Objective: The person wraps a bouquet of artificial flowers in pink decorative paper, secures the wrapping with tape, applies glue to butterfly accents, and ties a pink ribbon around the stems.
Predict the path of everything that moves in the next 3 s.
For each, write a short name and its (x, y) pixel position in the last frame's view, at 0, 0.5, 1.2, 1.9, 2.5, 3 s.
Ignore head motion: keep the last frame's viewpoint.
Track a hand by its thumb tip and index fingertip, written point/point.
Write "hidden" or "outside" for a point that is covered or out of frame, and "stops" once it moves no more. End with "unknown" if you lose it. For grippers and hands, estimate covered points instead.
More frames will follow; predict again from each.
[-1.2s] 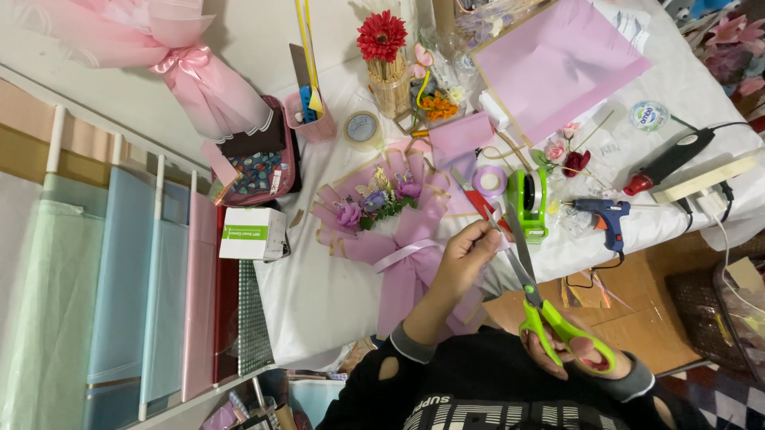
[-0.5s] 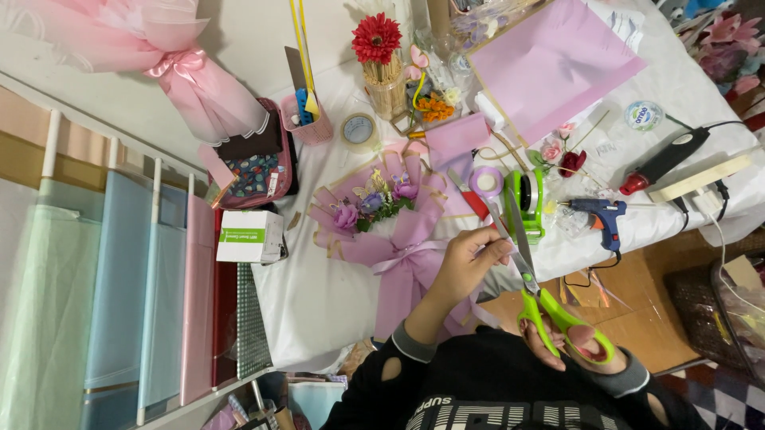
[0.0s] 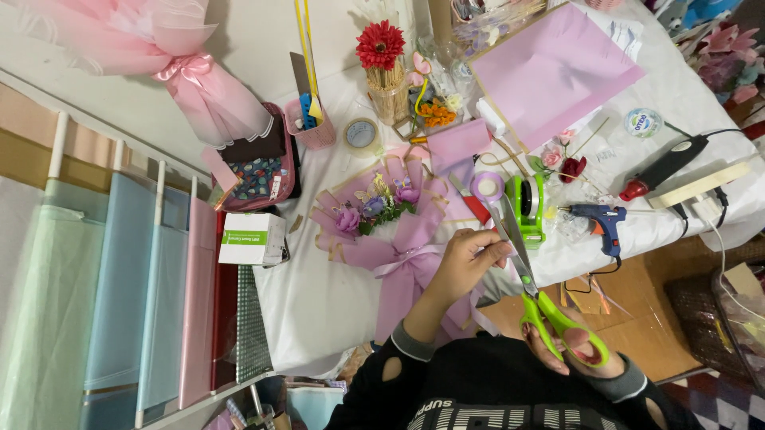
green-handled scissors: (530, 289) (527, 288) (503, 276) (494, 155) (465, 161) (465, 161)
strip of pink ribbon: (509, 264) (505, 259) (496, 242) (444, 220) (452, 212) (448, 221)
left hand: (513, 247)/(503, 263) (517, 249)/(505, 266) (507, 245)/(499, 261) (445, 206)/(447, 199) (456, 183)/(455, 181) (444, 175)/(441, 165)
right hand: (584, 337)/(528, 332) (585, 332)/(526, 332) (570, 305)/(512, 317) (489, 167)/(494, 180) (469, 180)/(488, 177) (481, 176)/(485, 164)

